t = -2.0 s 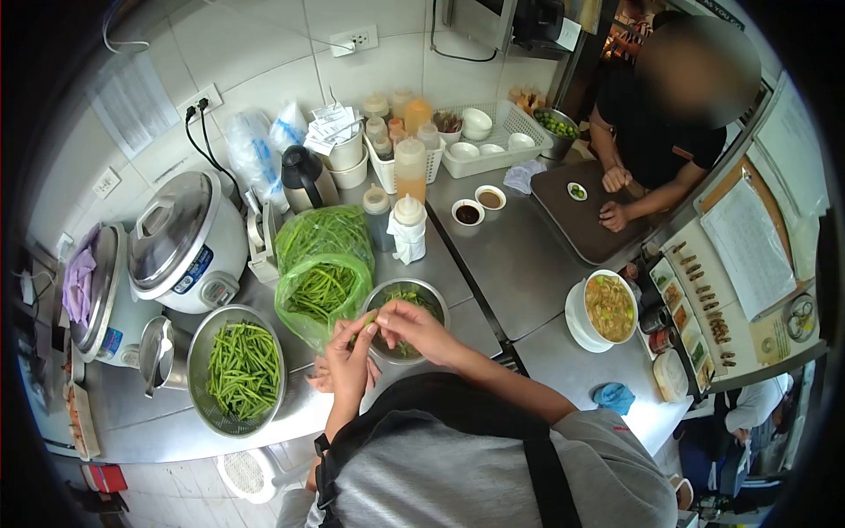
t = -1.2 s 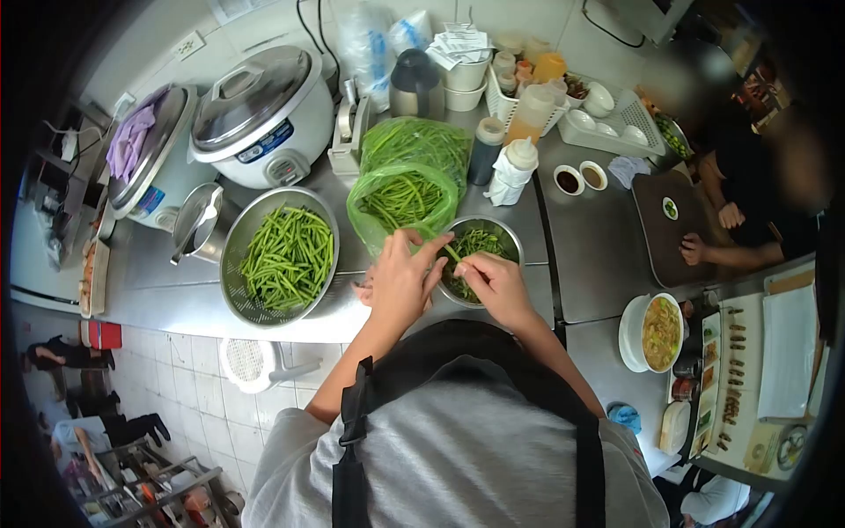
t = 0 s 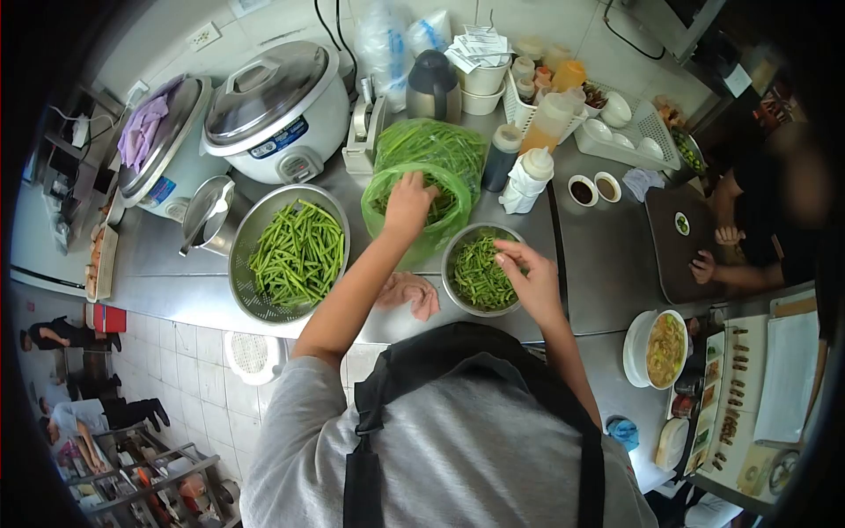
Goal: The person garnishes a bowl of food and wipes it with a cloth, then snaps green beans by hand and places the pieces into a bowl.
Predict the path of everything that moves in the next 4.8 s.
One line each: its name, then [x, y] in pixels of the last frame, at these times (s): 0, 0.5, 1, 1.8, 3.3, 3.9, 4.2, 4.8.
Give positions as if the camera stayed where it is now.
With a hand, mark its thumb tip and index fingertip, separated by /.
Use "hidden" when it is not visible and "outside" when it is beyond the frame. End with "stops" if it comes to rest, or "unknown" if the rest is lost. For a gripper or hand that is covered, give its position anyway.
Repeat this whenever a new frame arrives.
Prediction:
green bean: hidden [442, 213] [459, 240] [473, 258] hidden hidden hidden hidden
left hand: [423, 201]/[435, 193] [439, 215]/[443, 208] [450, 245]/[464, 233] [468, 267]/[471, 258] [344, 223]/[345, 208] [391, 169]/[389, 148] [426, 185]/[408, 180] [442, 271]/[443, 269]
right hand: [499, 258]/[497, 250] [476, 248]/[467, 244] [474, 251]/[469, 255] [480, 255]/[473, 266] [499, 250]/[503, 252] [454, 215]/[456, 164] [461, 195]/[465, 189] [446, 243]/[434, 257]

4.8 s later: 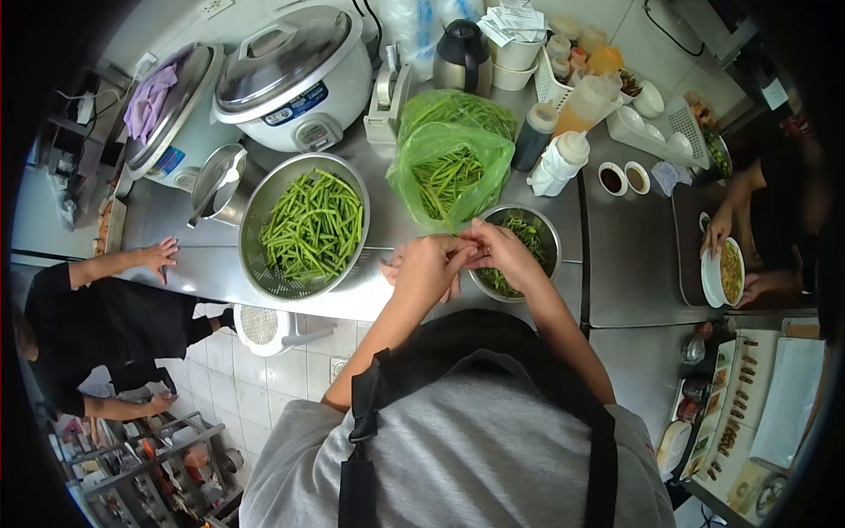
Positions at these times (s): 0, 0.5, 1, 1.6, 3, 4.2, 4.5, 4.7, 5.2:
green bean: [462, 239] [461, 219] [470, 233] [412, 207] hidden hidden hidden hidden hidden
green bean: hidden hidden hidden hidden hidden hidden [466, 210] [467, 224] [500, 236]
left hand: [470, 254]/[470, 251] [469, 246]/[467, 238] [471, 234]/[475, 225] [437, 211]/[439, 201] [468, 251]/[488, 238] [434, 189]/[439, 178] [437, 213]/[453, 200] [444, 224]/[460, 212] [483, 248]/[487, 234]
right hand: [474, 223]/[460, 238] [482, 246]/[474, 237] [495, 241]/[484, 250] [534, 238]/[529, 247] [489, 254]/[495, 258] [512, 243]/[512, 232] [502, 228]/[498, 217] [485, 238]/[484, 242] [519, 233]/[507, 246]

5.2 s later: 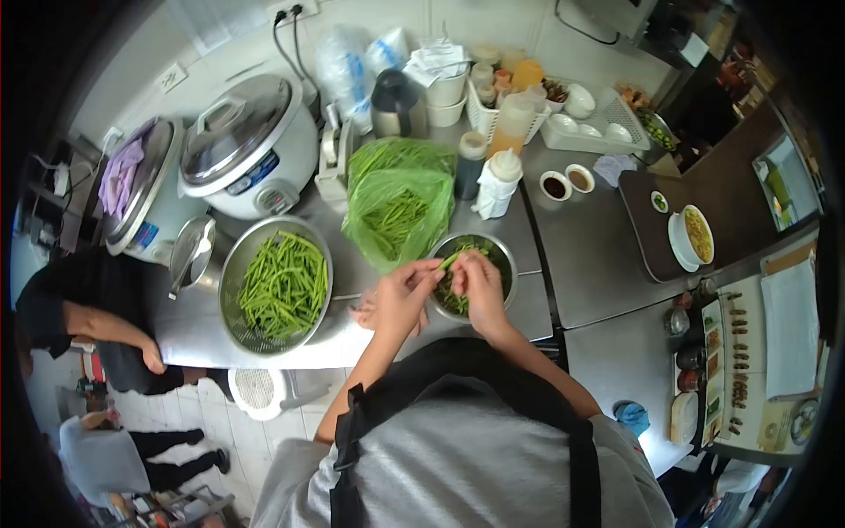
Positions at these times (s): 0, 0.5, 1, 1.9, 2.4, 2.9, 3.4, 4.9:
green bean: [448, 261] [426, 262] [359, 254] hidden hidden hidden hidden hidden
green bean: hidden hidden hidden hidden [414, 256] [440, 252] [455, 267] [451, 259]
left hand: [434, 275]/[436, 262] [424, 257]/[415, 244] [378, 252]/[356, 233] [403, 222]/[395, 221] [417, 263]/[412, 264] [426, 242]/[437, 245] [456, 255]/[456, 266] [436, 270]/[441, 263]
right hand: [464, 254]/[456, 269] [444, 280]/[425, 286] [468, 249]/[460, 259] [443, 259]/[447, 257] [421, 250]/[413, 250] [446, 273]/[447, 273] [460, 285]/[459, 277] [491, 266]/[491, 252]

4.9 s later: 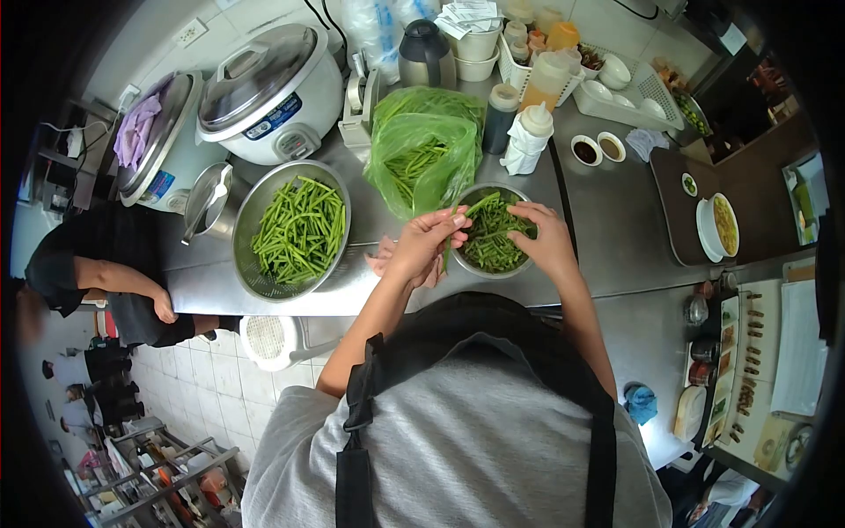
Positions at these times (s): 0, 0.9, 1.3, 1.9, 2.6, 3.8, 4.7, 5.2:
green bean: [475, 207] [483, 210] [468, 207] [465, 216] [286, 230] hidden hidden hidden
left hand: [459, 217]/[465, 211] [473, 222]/[476, 207] [467, 209]/[472, 208] [454, 210]/[465, 208] [299, 219]/[278, 212] [451, 226]/[455, 223] [402, 208]/[405, 195] [450, 214]/[462, 194]
right hand: [516, 220]/[517, 205] [497, 218]/[494, 214] [509, 209]/[502, 202] [480, 221]/[474, 229] [502, 220]/[503, 217] [501, 202]/[489, 206] [531, 196]/[521, 196] [481, 214]/[486, 210]

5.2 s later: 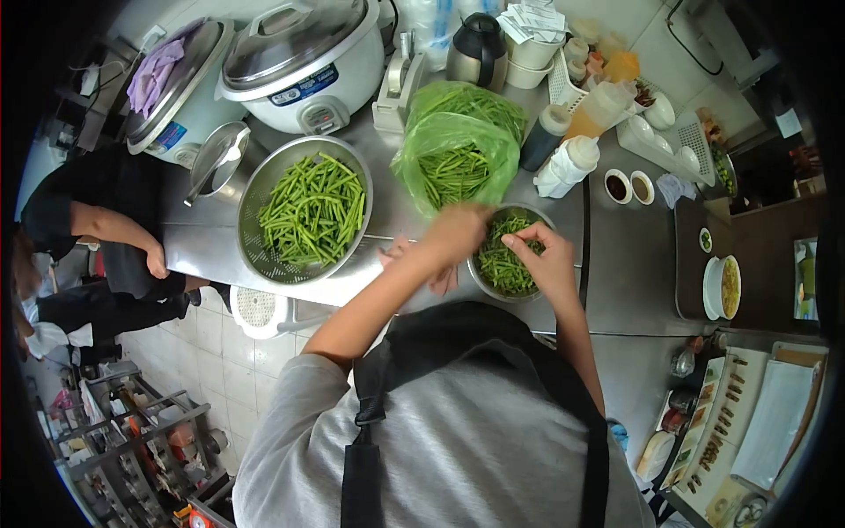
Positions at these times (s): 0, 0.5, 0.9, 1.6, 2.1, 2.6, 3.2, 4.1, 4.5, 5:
green bean: hidden hidden hidden [456, 236] [504, 242] [512, 240] [502, 241] [494, 228] [503, 230] [505, 227]
left hand: [476, 230]/[492, 211] [469, 158]/[463, 150] [470, 157]/[460, 155] [458, 237]/[450, 233] [495, 254]/[494, 248] [499, 244]/[492, 232] [492, 248]/[497, 250] [483, 220]/[494, 222] [493, 223]/[503, 224] [495, 220]/[509, 220]
right hand: [510, 241]/[516, 237] [507, 237]/[505, 229] [494, 255]/[490, 248] [494, 247]/[489, 226] [519, 239]/[509, 229] [526, 249]/[528, 240] [564, 232]/[545, 225] [548, 235]/[527, 234] [499, 250]/[484, 244] [506, 252]/[486, 254]

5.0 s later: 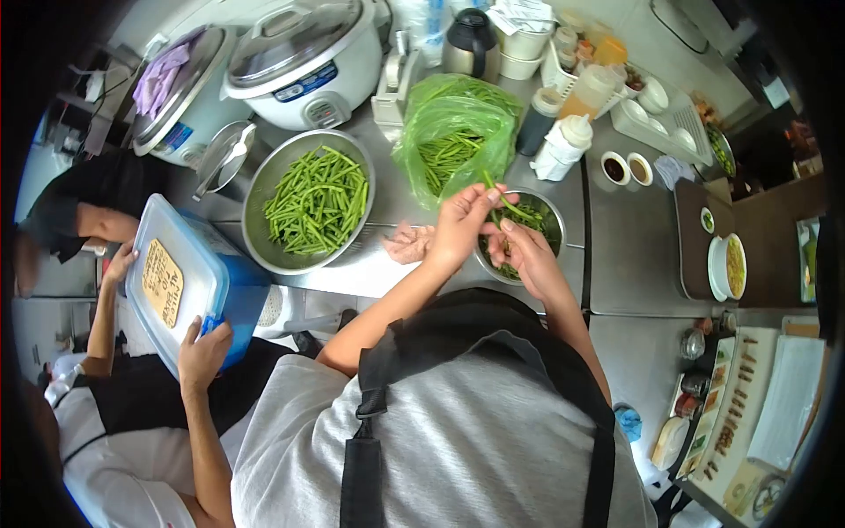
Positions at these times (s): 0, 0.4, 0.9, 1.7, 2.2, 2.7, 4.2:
small bunch of green beans: hidden hidden hidden [450, 163] [462, 219] [470, 196] [500, 226]
left hand: [492, 192]/[506, 193] [491, 212]/[496, 203] [415, 160]/[417, 145] [425, 178]/[427, 166] [459, 229]/[462, 205] [461, 208]/[459, 196] [500, 238]/[493, 241]
right hand: [505, 224]/[486, 228] [509, 211]/[497, 219] [520, 224]/[516, 222] [490, 206]/[485, 195] [480, 200]/[467, 204] [527, 201]/[519, 207] [536, 222]/[528, 215]

